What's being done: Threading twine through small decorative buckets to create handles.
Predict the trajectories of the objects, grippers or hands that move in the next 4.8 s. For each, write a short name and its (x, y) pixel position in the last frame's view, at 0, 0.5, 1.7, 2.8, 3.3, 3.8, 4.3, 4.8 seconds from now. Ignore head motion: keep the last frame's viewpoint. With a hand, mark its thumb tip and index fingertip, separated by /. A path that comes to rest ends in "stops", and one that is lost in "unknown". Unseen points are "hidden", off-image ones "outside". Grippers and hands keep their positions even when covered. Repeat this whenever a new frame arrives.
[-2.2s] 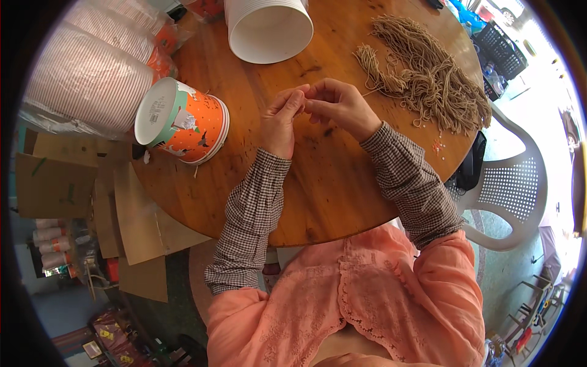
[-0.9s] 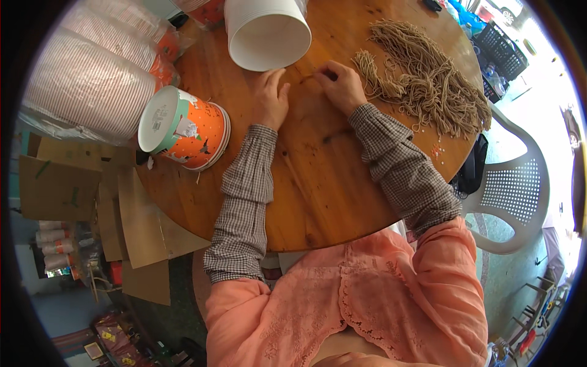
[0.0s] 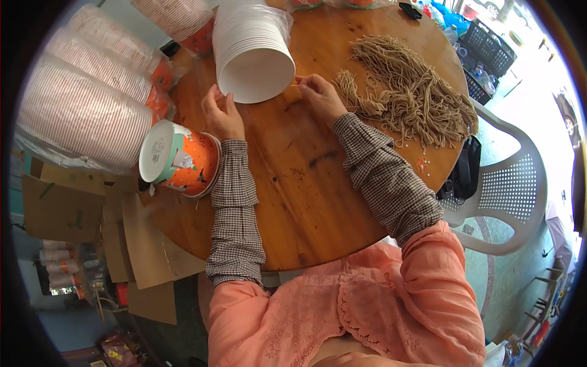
orange decorated paper bucket: (257, 73) (258, 73) (249, 110) (264, 102) (267, 103) (253, 111) (234, 134) (234, 137)
strand of brown twine: (297, 85) (302, 71) (330, 121) (326, 107) (329, 106) (321, 112) (319, 122) (309, 119)
left hand: (232, 92)/(216, 84) (234, 93)/(226, 95) (278, 134)/(268, 119) (290, 137)/(271, 111) (286, 141)/(285, 125) (273, 135)/(276, 134) (278, 137)/(279, 132) (268, 136)/(265, 131)
right hand: (301, 85)/(302, 86) (306, 65)/(303, 67) (293, 133)/(294, 133) (294, 137)/(298, 133) (293, 136)/(297, 131) (289, 142)/(291, 130) (292, 142)/(289, 126) (291, 154)/(281, 145)

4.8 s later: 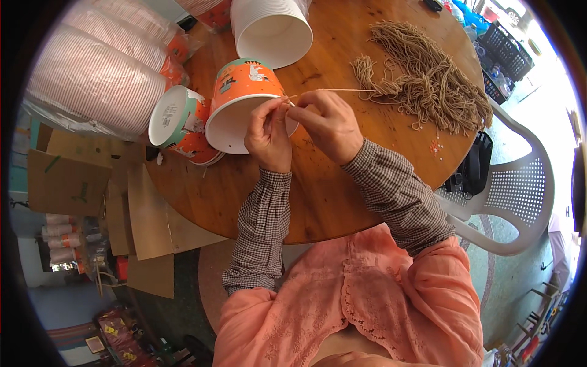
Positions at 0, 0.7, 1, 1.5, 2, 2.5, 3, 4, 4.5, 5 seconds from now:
orange decorated paper bucket: (249, 103) (257, 99) (255, 99) (257, 99) (251, 101) (262, 99) (261, 99) (256, 102) stops
strand of brown twine: (326, 90) (331, 107) (309, 104) (314, 96) (306, 106) (310, 103) (304, 103) stops
left hand: (283, 105)/(280, 100) (291, 105)/(295, 101) (289, 103)/(295, 100) (299, 106)/(298, 104) (286, 104)/(295, 106) (299, 109)/(305, 104) (294, 106)/(301, 104) (298, 109)/(296, 102) (294, 106)/(298, 103) (286, 106)/(296, 104)
right hand: (305, 123)/(296, 113) (315, 101)/(314, 91) (308, 112)/(307, 101) (320, 99)/(322, 94) (308, 121)/(305, 115) (311, 106)/(310, 97) (310, 110)/(309, 102) unknown

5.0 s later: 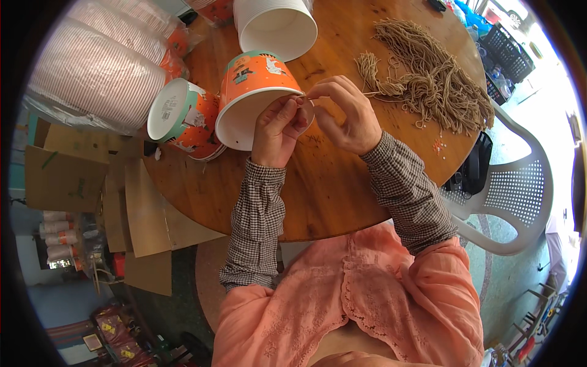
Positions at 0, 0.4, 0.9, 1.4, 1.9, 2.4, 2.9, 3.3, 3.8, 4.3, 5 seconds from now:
orange decorated paper bucket: (260, 95) (262, 94) (259, 97) (258, 97) (255, 98) (251, 102) (251, 102) (251, 101) (256, 97) (305, 70) (300, 69)
strand of brown twine: (310, 98) (308, 100) (317, 95) (315, 96) (312, 96) (308, 103) (298, 107) (297, 107) (290, 157) (325, 125) (316, 97)
left hand: (291, 101)/(301, 98) (300, 105)/(309, 101) (291, 100)/(294, 95) (283, 98)/(288, 93) (281, 95)/(283, 92) (291, 103)/(305, 110) (286, 102)/(300, 104) (291, 106)/(301, 107) (297, 103)/(300, 116) (314, 117)/(318, 113) (312, 108)/(320, 108)
right hand: (317, 104)/(313, 95) (315, 105)/(314, 96) (323, 94)/(326, 89) (322, 96)/(325, 91) (321, 99)/(323, 93) (314, 103)/(316, 99) (300, 128)/(295, 117) (304, 128)/(302, 118) (295, 190)/(292, 186) (333, 105)/(318, 99) (328, 87)/(325, 81)

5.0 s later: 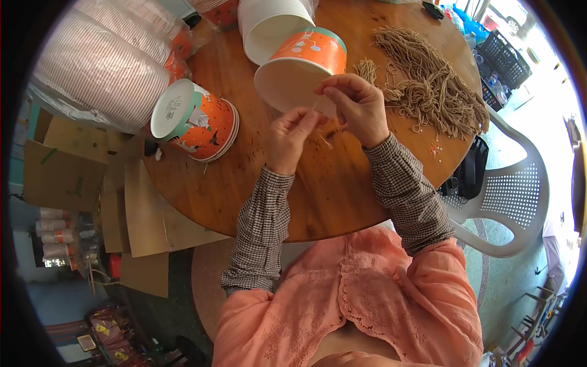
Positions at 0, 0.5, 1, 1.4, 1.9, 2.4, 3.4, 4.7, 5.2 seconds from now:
orange decorated paper bucket: (303, 73) (328, 64) (353, 60) (352, 60) (352, 60) (352, 60) (352, 60) (299, 79) (285, 74)
strand of brown twine: (317, 101) (319, 114) (311, 103) (311, 106) (313, 112) (311, 113) (313, 112) (298, 136) (314, 107)
left hand: (314, 111)/(321, 112) (307, 110)/(315, 120) (283, 101)/(299, 113) (296, 104)/(305, 116) (307, 109)/(309, 120) (303, 107)/(309, 118) (309, 112)/(307, 114) (290, 108)/(293, 101) (307, 113)/(303, 101)
right hand: (330, 91)/(326, 86) (329, 98)/(327, 87) (323, 104)/(323, 103) (323, 106)/(323, 105) (319, 113)/(321, 113) (320, 112)/(319, 111) (321, 114)/(323, 111) (310, 134)/(307, 132) (323, 105)/(321, 103)

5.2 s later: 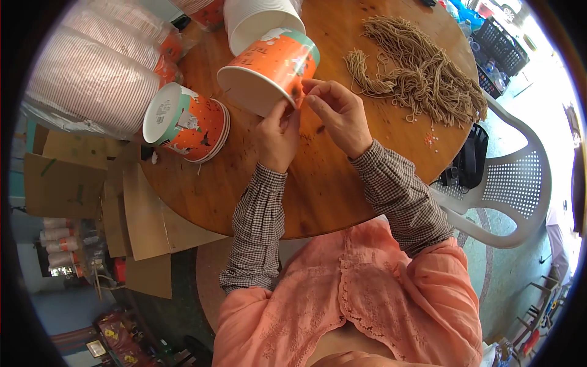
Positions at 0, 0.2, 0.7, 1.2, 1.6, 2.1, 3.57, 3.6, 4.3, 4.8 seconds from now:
orange decorated paper bucket: (270, 72) (270, 71) (277, 71) (277, 73) (285, 64) (277, 65) (259, 73) (259, 73) (260, 75) (258, 90)
strand of brown twine: (301, 103) (295, 111) (301, 110) (297, 105) (298, 106) (308, 100) (293, 103) (294, 103) (289, 105) (272, 108)
left hand: (295, 109)/(291, 97) (287, 107)/(282, 97) (296, 110)/(288, 94) (299, 110)/(294, 97) (295, 106)/(292, 104) (295, 101)/(298, 100) (295, 111)/(294, 110) (295, 111)/(294, 110) (286, 109)/(283, 106) (297, 121)/(293, 105)
right hand: (310, 100)/(308, 98) (309, 99)/(307, 95) (307, 99)/(307, 93) (306, 103)/(306, 96) (306, 108)/(307, 100) (320, 99)/(317, 90) (308, 113)/(298, 99) (307, 113)/(298, 99) (299, 113)/(294, 102) (307, 87)/(302, 90)

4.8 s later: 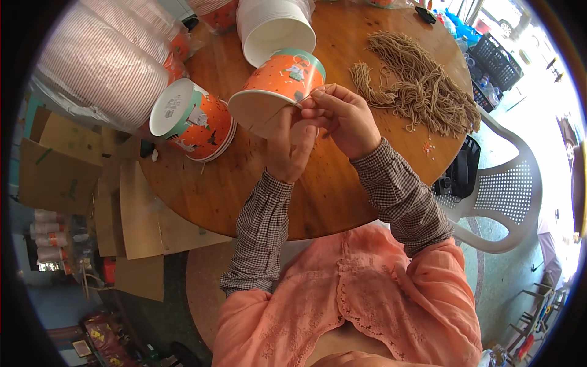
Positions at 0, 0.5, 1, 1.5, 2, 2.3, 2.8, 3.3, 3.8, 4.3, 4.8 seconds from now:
orange decorated paper bucket: (276, 90) (289, 82) (283, 106) (295, 106) (318, 120) (319, 125) (323, 123) (320, 122) (309, 123) (310, 122) (308, 131)
strand of brown twine: (286, 109) (319, 96) (302, 114) (323, 110) (313, 124) (311, 128) (309, 129) (311, 127) (308, 129) (308, 131) (303, 131)
left hand: (309, 123)/(305, 108) (304, 121)/(308, 95) (309, 122)/(310, 111) (324, 118)/(323, 111) (308, 128)/(300, 128) (291, 126)/(302, 127) (299, 131)/(309, 133) (300, 131)/(305, 129) (301, 129)/(302, 131) (301, 134)/(296, 125) (294, 137)/(303, 135)
right hand: (321, 92)/(315, 94) (343, 87)/(336, 89) (314, 111)/(311, 107) (342, 105)/(340, 96) (343, 137)/(340, 134) (319, 153)/(313, 146) (316, 134)/(309, 127) (316, 135)/(314, 125) stops

